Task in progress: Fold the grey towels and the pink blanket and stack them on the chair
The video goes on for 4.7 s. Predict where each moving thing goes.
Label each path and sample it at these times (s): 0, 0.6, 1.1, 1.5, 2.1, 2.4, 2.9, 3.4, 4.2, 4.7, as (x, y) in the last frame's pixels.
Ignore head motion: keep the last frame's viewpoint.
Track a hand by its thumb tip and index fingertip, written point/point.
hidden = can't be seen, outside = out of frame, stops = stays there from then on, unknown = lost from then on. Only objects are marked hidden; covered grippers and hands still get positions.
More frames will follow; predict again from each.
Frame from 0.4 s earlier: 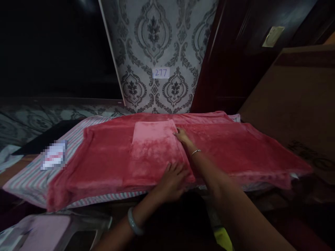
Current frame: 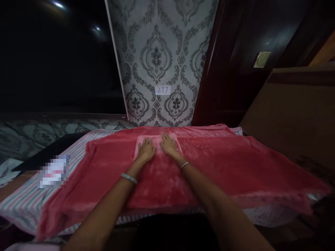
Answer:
left hand: (154, 148)/(153, 141) (158, 156)/(156, 148) (154, 142)/(151, 138) (154, 143)/(150, 139) (158, 144)/(159, 141) (171, 192)/(174, 185) (172, 192)/(174, 178) (161, 170)/(159, 173) (173, 185)/(176, 181) (181, 192)/(181, 185)
right hand: (161, 143)/(161, 136) (163, 141)/(166, 137) (165, 141)/(168, 138) (165, 141)/(168, 138) (193, 172)/(189, 163) (195, 189)/(195, 189) (192, 173)/(190, 173) (194, 199)/(185, 191) (186, 181)/(184, 181) (188, 185)/(193, 187)

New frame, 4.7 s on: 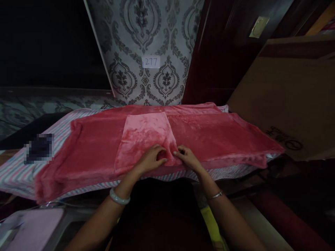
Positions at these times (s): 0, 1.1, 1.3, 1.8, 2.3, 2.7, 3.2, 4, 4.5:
left hand: (166, 159)/(167, 153) (171, 148)/(169, 150) (164, 137)/(165, 138) (166, 137)/(166, 137) (171, 151)/(175, 149) (172, 158)/(177, 153) (141, 163)/(143, 157) (156, 163)/(162, 151) (153, 160)/(161, 150)
right hand: (173, 152)/(177, 155) (179, 148)/(175, 153) (176, 152)/(172, 152) (174, 157)/(172, 156) (175, 150)/(173, 147) (178, 144)/(176, 145) (175, 150)/(174, 143) (169, 155)/(164, 143) (175, 158)/(164, 147)

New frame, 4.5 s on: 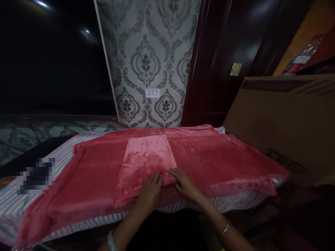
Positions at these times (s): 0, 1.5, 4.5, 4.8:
pink fleece blanket: (163, 160) (164, 160) (180, 147) (183, 151)
left hand: (156, 186)/(164, 175) (152, 171)/(160, 168) (178, 163)/(182, 157) (179, 158)/(180, 153)
right hand: (178, 185)/(167, 172) (163, 176)/(162, 166) (257, 142)/(257, 142) (229, 154)/(225, 150)

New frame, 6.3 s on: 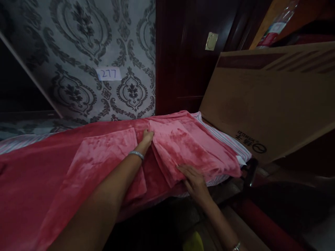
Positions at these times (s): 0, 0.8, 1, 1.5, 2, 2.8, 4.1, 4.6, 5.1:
pink fleece blanket: (149, 160) (149, 165) (146, 162) (142, 159) (147, 164) (148, 165) (148, 165) (143, 163) (141, 169)
left hand: (154, 129)/(153, 130) (151, 149)/(153, 141) (146, 178)/(149, 165) (148, 178)/(152, 168) (165, 139)/(163, 132) (162, 138)/(155, 130) (156, 150)/(158, 145) (140, 201)/(145, 182) (84, 227)/(91, 205)
right hand: (186, 178)/(175, 168) (178, 185)/(168, 172) (174, 183)/(165, 172) (165, 170)/(163, 160) (158, 175)/(157, 162) (179, 153)/(181, 144) (181, 154)/(182, 146) (172, 158)/(171, 148) (139, 207)/(136, 187)

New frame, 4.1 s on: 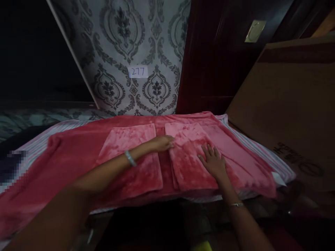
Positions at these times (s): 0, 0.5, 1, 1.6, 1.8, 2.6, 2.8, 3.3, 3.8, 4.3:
pink fleece blanket: (165, 159) (161, 156) (159, 161) (155, 159) (156, 156) (156, 157) (157, 161) (177, 141) (201, 149) (204, 148)
left hand: (175, 146)/(177, 141) (155, 191)/(161, 175) (110, 199)/(116, 183) (82, 181)/(84, 162) (81, 179)/(82, 163) (87, 171)/(89, 164) (95, 160)/(95, 151) (167, 98)/(171, 94) (223, 143)/(224, 142) (230, 171)/(239, 162)
right hand: (200, 154)/(202, 146) (190, 156)/(190, 146) (154, 195)/(153, 177) (144, 197)/(149, 178) (144, 194)/(148, 177) (155, 186)/(147, 175) (154, 186)/(147, 175) (175, 172)/(174, 160) (197, 175)/(194, 177) (196, 177)/(195, 175)

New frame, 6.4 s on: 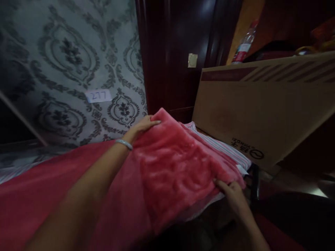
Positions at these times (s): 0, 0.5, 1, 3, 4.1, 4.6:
pink fleece blanket: (175, 167) (110, 149) (99, 207) (88, 211) (104, 203) (109, 205)
left hand: (161, 123)/(158, 125) (53, 119)/(55, 111) unknown
right hand: (212, 178)/(214, 183) (163, 130)/(162, 125) (158, 220)/(145, 219) (142, 196)/(151, 204) (118, 166)/(125, 157) (127, 167)/(134, 159)

